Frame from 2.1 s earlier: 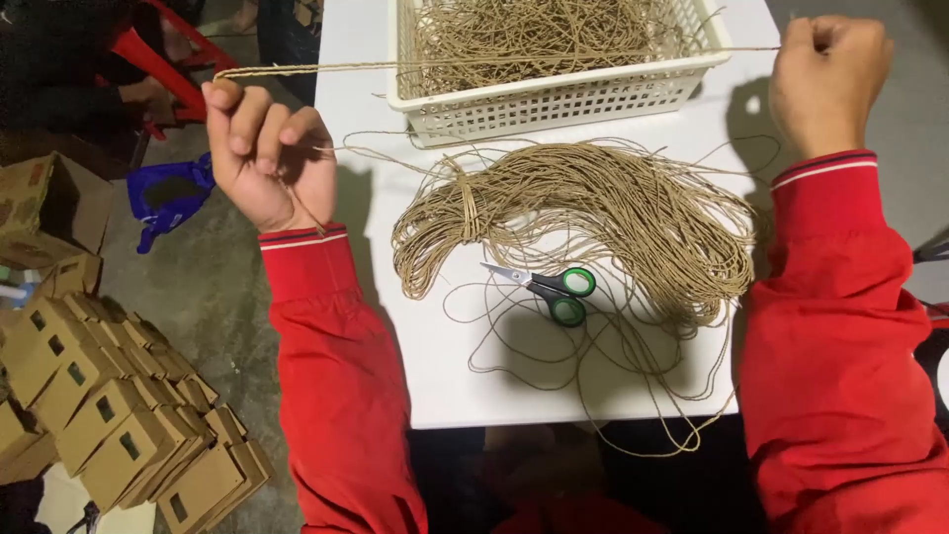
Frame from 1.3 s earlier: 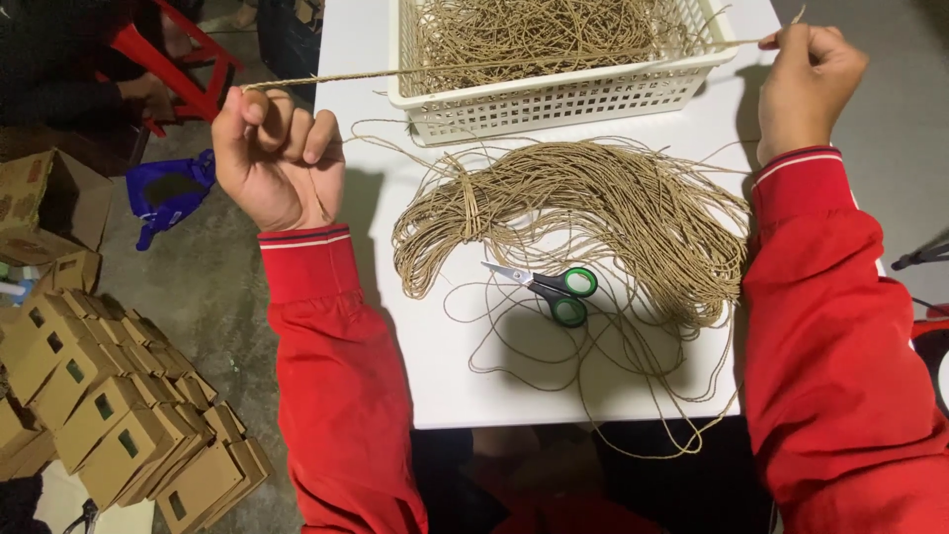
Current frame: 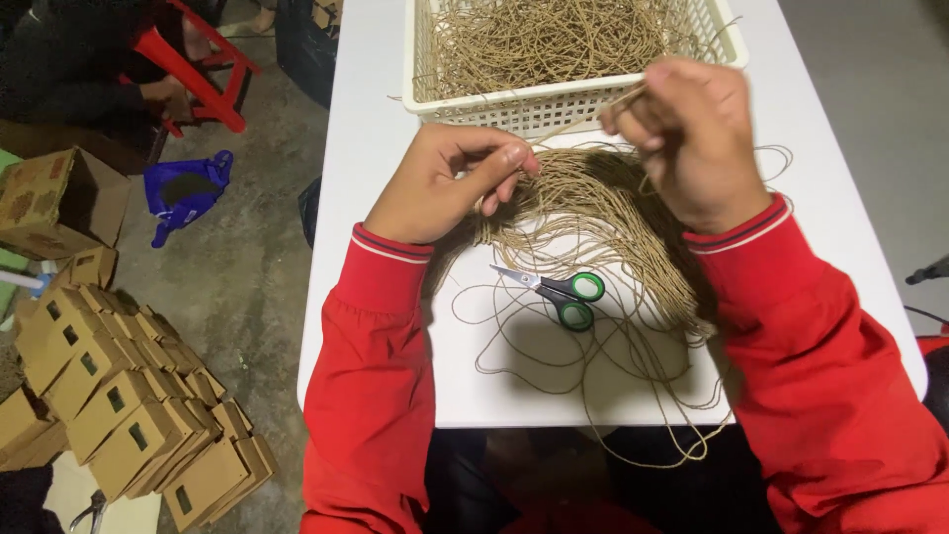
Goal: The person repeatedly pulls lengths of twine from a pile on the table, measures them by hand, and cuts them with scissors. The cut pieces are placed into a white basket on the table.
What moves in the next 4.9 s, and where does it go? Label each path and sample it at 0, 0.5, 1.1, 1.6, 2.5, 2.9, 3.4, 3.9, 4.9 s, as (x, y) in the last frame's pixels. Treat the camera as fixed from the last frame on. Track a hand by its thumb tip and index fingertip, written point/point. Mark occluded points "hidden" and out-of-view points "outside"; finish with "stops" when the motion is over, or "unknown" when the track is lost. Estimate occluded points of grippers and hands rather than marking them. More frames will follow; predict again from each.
length of brown twine: (571, 125) (565, 95) (531, 146) (537, 130) (562, 114) (557, 114) (550, 113) (555, 117) (551, 138)
left hand: (525, 154)/(539, 174) (482, 118)/(490, 118) (524, 147)/(527, 143) (519, 120)/(527, 119) (555, 121)/(562, 89) (560, 133)/(563, 101) (554, 121)/(557, 100) (561, 130)/(581, 111) (546, 134)/(574, 114)
right hand: (644, 76)/(671, 134) (661, 68)/(676, 120) (540, 158)/(535, 153) (556, 135)/(549, 145) (567, 115)/(548, 113) (556, 124)/(542, 145) (554, 125)/(535, 135) (552, 129)/(548, 166) (555, 155)/(550, 189)

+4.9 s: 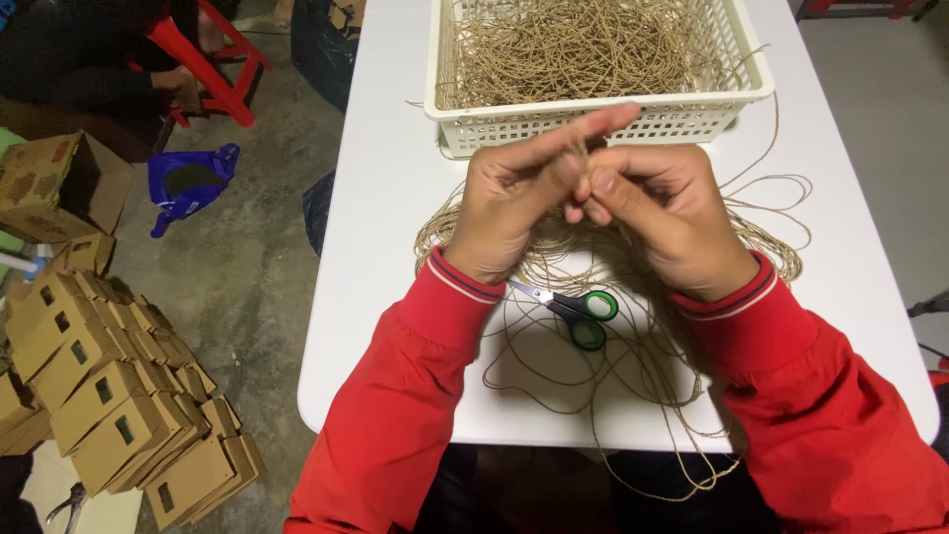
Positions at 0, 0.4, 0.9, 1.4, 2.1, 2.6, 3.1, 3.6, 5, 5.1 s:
green-handled scissors: (565, 307) (565, 307) (563, 308) (558, 309) (591, 310) (600, 203) (601, 189) (597, 291) (521, 345) (521, 345)
length of brown twine: (583, 156) (551, 148) (516, 134) (513, 139) (505, 137) (555, 126) (572, 150) (514, 136) (425, 102) (433, 104)
left hand: (579, 152)/(608, 133) (530, 118)/(555, 110) (483, 98)/(504, 84) (485, 99)/(501, 83) (478, 96)/(502, 90) (556, 139)/(573, 134) (574, 156)/(590, 154) (495, 107)/(521, 98) (386, 84)/(391, 61) (394, 85)/(402, 61)
right hand: (586, 174)/(576, 207) (585, 175)/(604, 134) (595, 338)/(600, 312) (585, 345)/(590, 320) (620, 316)/(574, 295) (617, 268)/(561, 225) (610, 227)/(569, 218) (634, 322)/(615, 307) outside outside

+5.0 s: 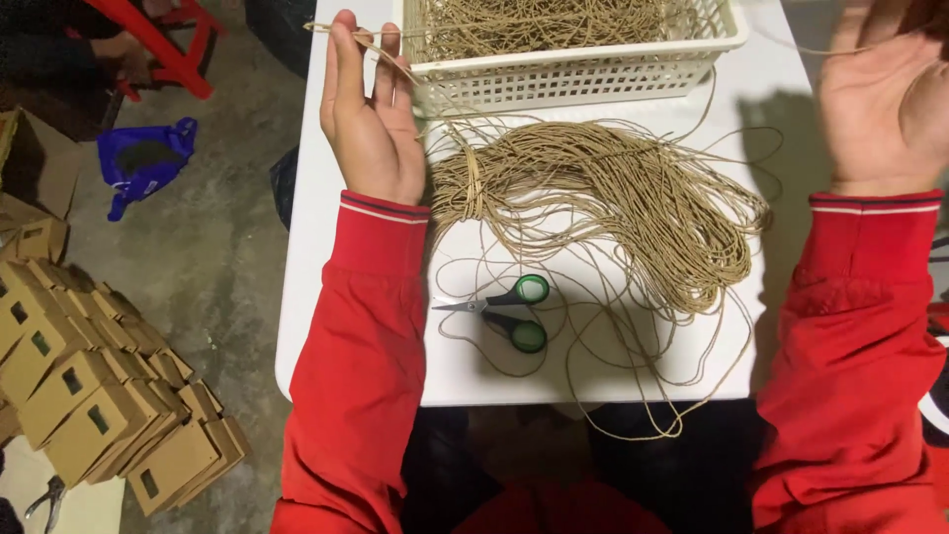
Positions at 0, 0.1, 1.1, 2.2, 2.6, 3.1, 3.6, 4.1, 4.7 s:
length of brown twine: (389, 59) (398, 61) (382, 78) (461, 76) (509, 115) (548, 36) (492, 60) (514, 54) (503, 92)
left hand: (345, 39)/(349, 15) (353, 39)/(361, 14) (305, 36)/(309, 9) (432, 35)/(460, 42) (492, 67)/(512, 69) (471, 52)/(489, 40) (486, 62)/(495, 33) (485, 54)/(485, 15) (503, 59)/outside
right hand: (945, 17)/(938, 20) (930, 8)/(930, 33) (821, 22)/(785, 60) (735, 61)/(697, 38) (533, 174)/(549, 214) (667, 0)/(700, 81) (534, 29)/(560, 96) outside (508, 100)/(495, 84)

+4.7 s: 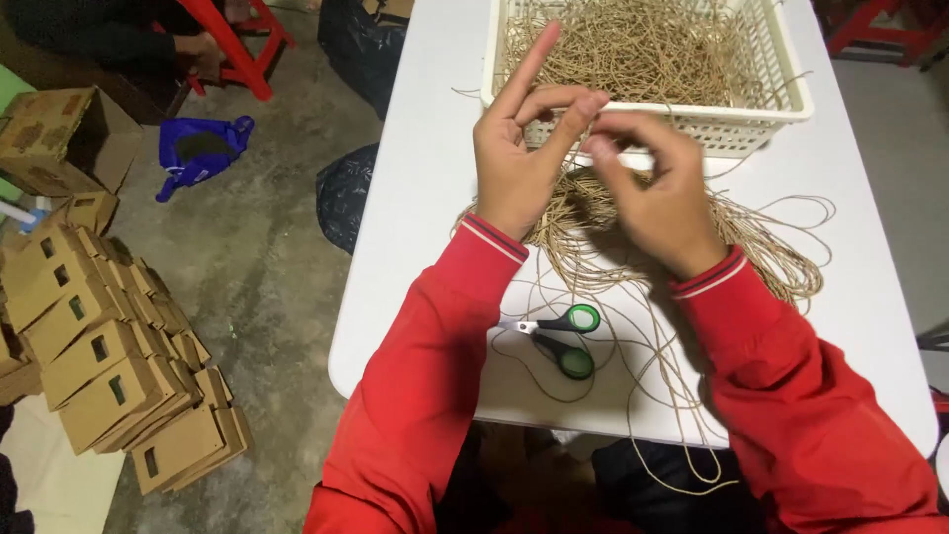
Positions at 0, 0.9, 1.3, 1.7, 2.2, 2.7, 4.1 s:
length of brown twine: (590, 131) (549, 76) (542, 74) (522, 85) (542, 98) (682, 94) (743, 103)
left hand: (599, 102)/(549, 25) (319, 63)/(292, 39) (285, 79)/(269, 59) (267, 82)/(255, 65) (271, 82)/(280, 80) (498, 69)/(497, 63) (644, 173)/(654, 161)
right hand: (594, 138)/(583, 123) (798, 106)/(777, 116) (822, 81)/(789, 103) (773, 85)/(759, 111) outside (913, 96)/(889, 88) (943, 37)/(918, 66)

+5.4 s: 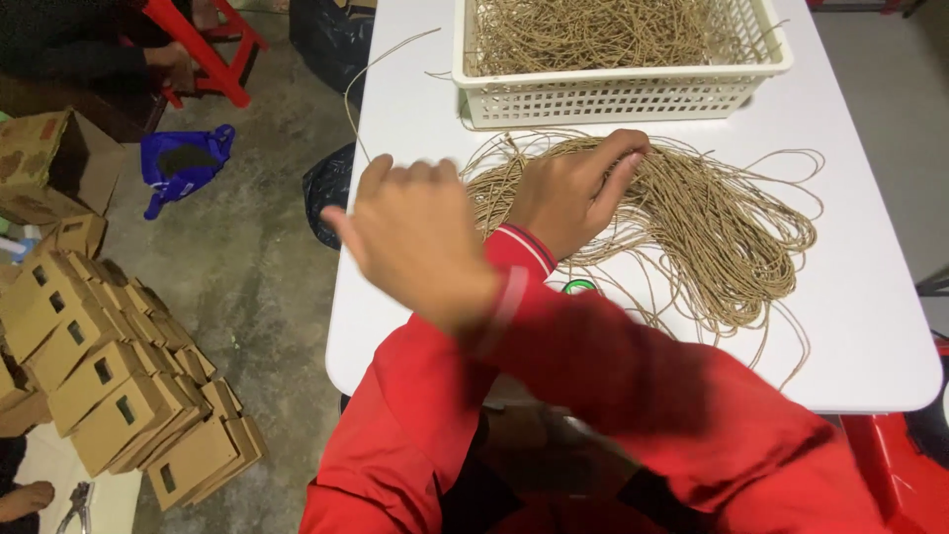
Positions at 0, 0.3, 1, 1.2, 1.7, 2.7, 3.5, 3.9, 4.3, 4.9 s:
length of brown twine: (351, 126) (372, 141) stops
length of brown twine: hidden hidden (806, 83) (766, 83) (655, 121) (725, 117) (740, 90) (702, 96) (666, 151) (764, 78)
left hand: (627, 165)/(640, 152) (613, 181)/(612, 113) (595, 130)/(605, 142) (601, 126)/(610, 125) (610, 136)/(616, 129) (725, 115)/(673, 147) (572, 114)/(586, 100) (588, 101)/(600, 108) (641, 164)/(639, 91) (609, 116)/(617, 133)
right hand: (335, 217)/(391, 185) (629, 83)/(638, 90) outside outside/(934, 74) (706, 110)/(681, 130) (738, 101)/(696, 73) outside/(932, 61) (834, 43)/(827, 31) (680, 116)/(673, 144) (903, 40)/(890, 93)

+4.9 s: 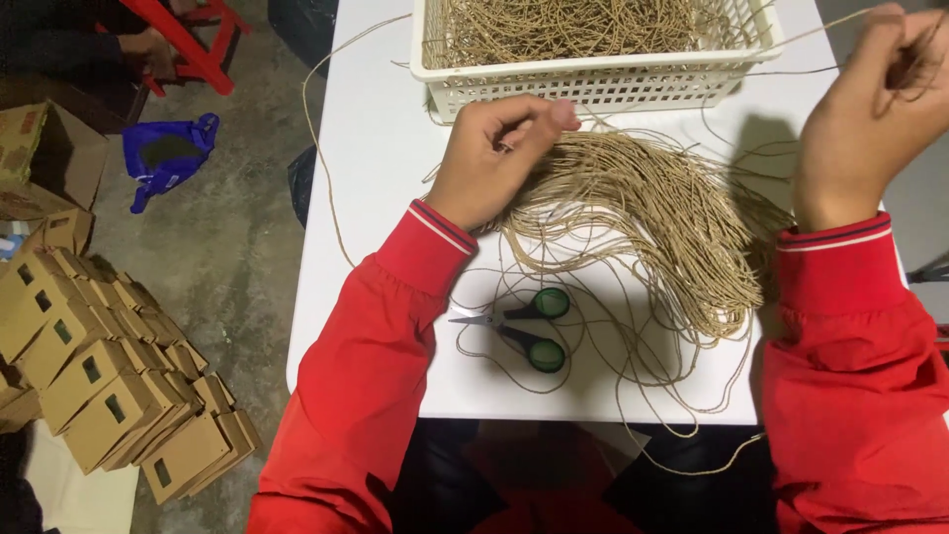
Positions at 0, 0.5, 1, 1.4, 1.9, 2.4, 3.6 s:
length of brown twine: (741, 62) (766, 75) (767, 52) (855, 29) (633, 163) (813, 70) (861, 164)
left hand: (563, 111)/(579, 127) (577, 102)/(523, 12) (613, 127)/(612, 147) (586, 127)/(584, 151) (607, 142)/(621, 150) (581, 166)/(582, 163) (587, 144)/(589, 148)
right hand: (902, 16)/(885, 76) (867, 42)/(831, 73) (862, 26)/(842, 63) outside (611, 131)/(619, 153) outside (947, 80)/(947, 97)

